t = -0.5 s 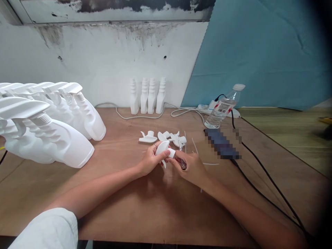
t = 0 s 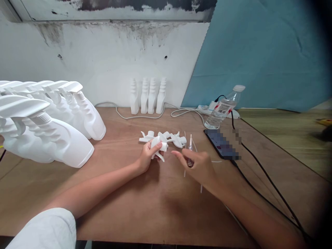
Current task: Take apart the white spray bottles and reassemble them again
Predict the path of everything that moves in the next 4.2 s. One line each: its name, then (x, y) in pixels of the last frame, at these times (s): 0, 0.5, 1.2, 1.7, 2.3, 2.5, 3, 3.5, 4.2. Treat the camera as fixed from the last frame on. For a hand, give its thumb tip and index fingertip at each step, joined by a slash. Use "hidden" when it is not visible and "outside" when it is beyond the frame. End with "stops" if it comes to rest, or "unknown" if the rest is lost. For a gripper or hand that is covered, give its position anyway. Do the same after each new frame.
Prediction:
white trigger spray head: (158, 146) (159, 148) (157, 152) (159, 152) (158, 152) (157, 151) (156, 152) stops
small screwdriver: (190, 152) (191, 155) (191, 160) (189, 163) (185, 167) (186, 162) (184, 167) (186, 163) (184, 157)
left hand: (162, 143)/(163, 145) (157, 139)/(160, 144) (162, 141)/(158, 147) (164, 144)/(161, 147) (163, 144)/(159, 147) (161, 143)/(157, 146) (160, 142)/(156, 146) (161, 143)/(157, 147) (160, 144)/(156, 149)
right hand: (174, 153)/(191, 164) (199, 131)/(200, 133) (184, 156)/(179, 158) (182, 157)/(177, 160) (179, 161)/(172, 164) (180, 157)/(172, 162) (179, 163)/(170, 167) (180, 158)/(175, 166) (182, 153)/(178, 158)

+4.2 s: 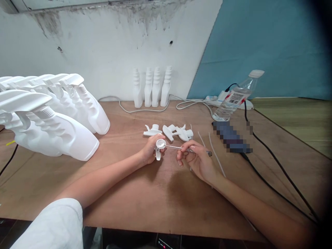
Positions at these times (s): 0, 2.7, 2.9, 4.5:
small screwdriver: (191, 150) (217, 120) (203, 121) (257, 32)
small white ring gasket: (161, 143) (209, 139) stops
white plastic bottle body: (72, 137) (101, 137) (155, 145) (188, 135)
white trigger spray head: (27, 102) (94, 104) (151, 105) hidden
left hand: (165, 137)/(162, 142) (88, 112)/(95, 92) (136, 113)/(155, 106) (165, 157)/(178, 131)
right hand: (190, 146)/(185, 151) (227, 116)/(210, 114) (188, 125)/(183, 121) unknown

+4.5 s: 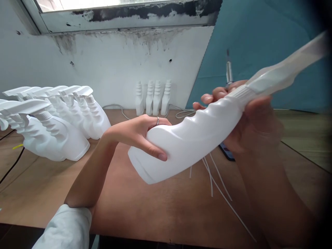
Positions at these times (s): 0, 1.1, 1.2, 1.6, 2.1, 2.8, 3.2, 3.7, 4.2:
small screwdriver: (229, 71) hidden hidden hidden (297, 78) hidden hidden (215, 137) (210, 140)
white plastic bottle body: (184, 142) (141, 108) (138, 105) (125, 97) (129, 97) (131, 100) stops
white trigger spray head: (278, 75) hidden hidden hidden (322, 48) (161, 146) (155, 151) (152, 153) (152, 154)
thin plastic dip tube: hidden hidden hidden hidden (262, 122) (238, 153) (226, 170) stops
left hand: (165, 161)/(176, 138) (137, 107)/(140, 110) (135, 107)/(134, 106) (130, 105)/(121, 102) (132, 103)/(125, 101) (154, 146)/(165, 146) (155, 151)/(158, 150) (152, 144)/(155, 149) (153, 146)/(154, 150)

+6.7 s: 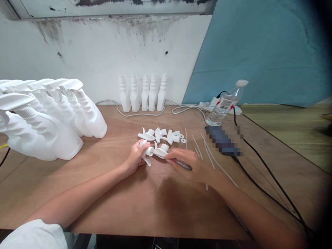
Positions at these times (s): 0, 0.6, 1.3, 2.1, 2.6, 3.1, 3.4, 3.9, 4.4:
small screwdriver: (176, 161) (173, 160) (171, 163) (170, 160) (200, 142) (198, 143) (198, 143) stops
white trigger spray head: (146, 151) (144, 152) (142, 151) (146, 148) (143, 142) (146, 147) stops
small white ring gasket: hidden (145, 149) (143, 147) (148, 145) (184, 131) (184, 141) stops
left hand: (152, 143)/(147, 148) (146, 141)/(143, 149) (145, 140)/(143, 149) (144, 137)/(148, 146) (137, 136)/(146, 137) (146, 154)/(150, 144) (145, 153)/(149, 144) (147, 153)/(149, 143) (148, 153)/(150, 144)
right hand: (171, 161)/(167, 162) (170, 157)/(162, 162) (167, 163)/(159, 163) (166, 164)/(157, 159) (194, 136)/(189, 139) (191, 137)/(188, 143) (191, 137)/(188, 143) stops

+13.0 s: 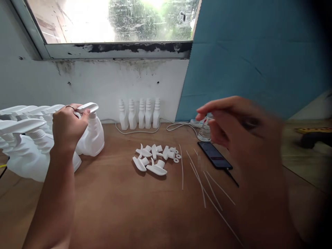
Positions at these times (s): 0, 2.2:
white plastic bottle body: (92, 137) (112, 106)
left hand: (91, 111)/(86, 107) (118, 111)/(110, 112)

